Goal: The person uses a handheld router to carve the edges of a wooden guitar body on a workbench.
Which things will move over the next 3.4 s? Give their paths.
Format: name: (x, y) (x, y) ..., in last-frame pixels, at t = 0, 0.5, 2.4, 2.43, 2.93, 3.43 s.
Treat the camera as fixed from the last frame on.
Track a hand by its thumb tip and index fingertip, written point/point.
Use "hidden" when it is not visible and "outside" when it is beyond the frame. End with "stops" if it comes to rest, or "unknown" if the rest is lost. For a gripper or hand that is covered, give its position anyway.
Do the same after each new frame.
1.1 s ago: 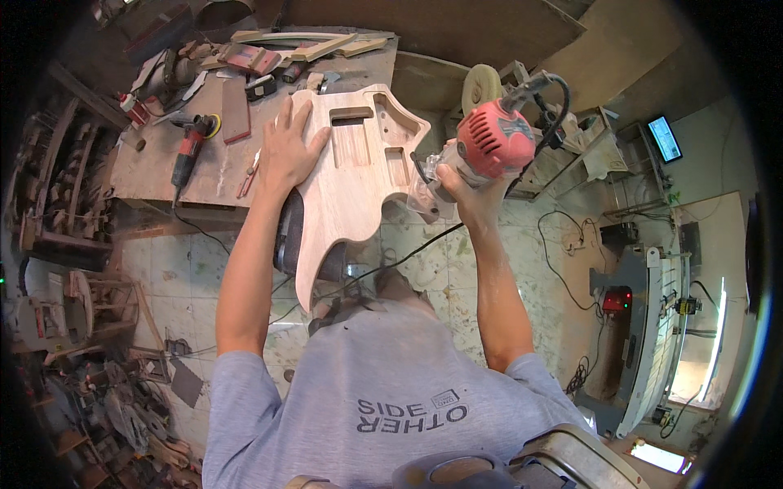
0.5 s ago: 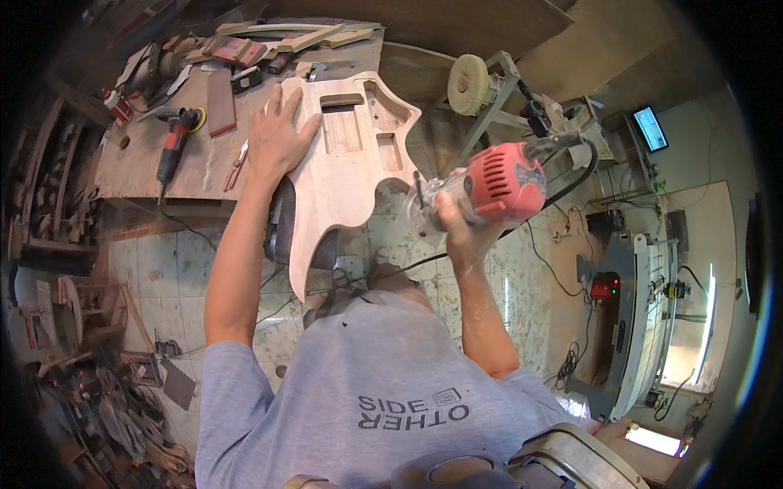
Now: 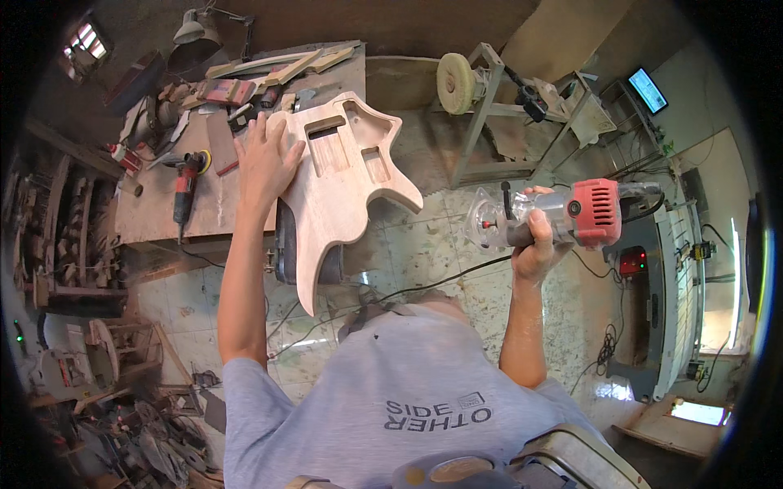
red and silver handheld router: (553, 216) (534, 225) (532, 241) (530, 240) (503, 196) (446, 125)
left hand: (299, 144)/(281, 119) (528, 242)/(537, 204) (310, 292)/(265, 287) (310, 291)/(268, 286) (314, 282)/(292, 282) (321, 303)/(293, 288)
right hand: (536, 215)/(552, 191) (506, 234)/(521, 209) (541, 225)/(533, 226) (539, 223)/(531, 224) (509, 176)/(504, 178) (456, 105)/(448, 108)

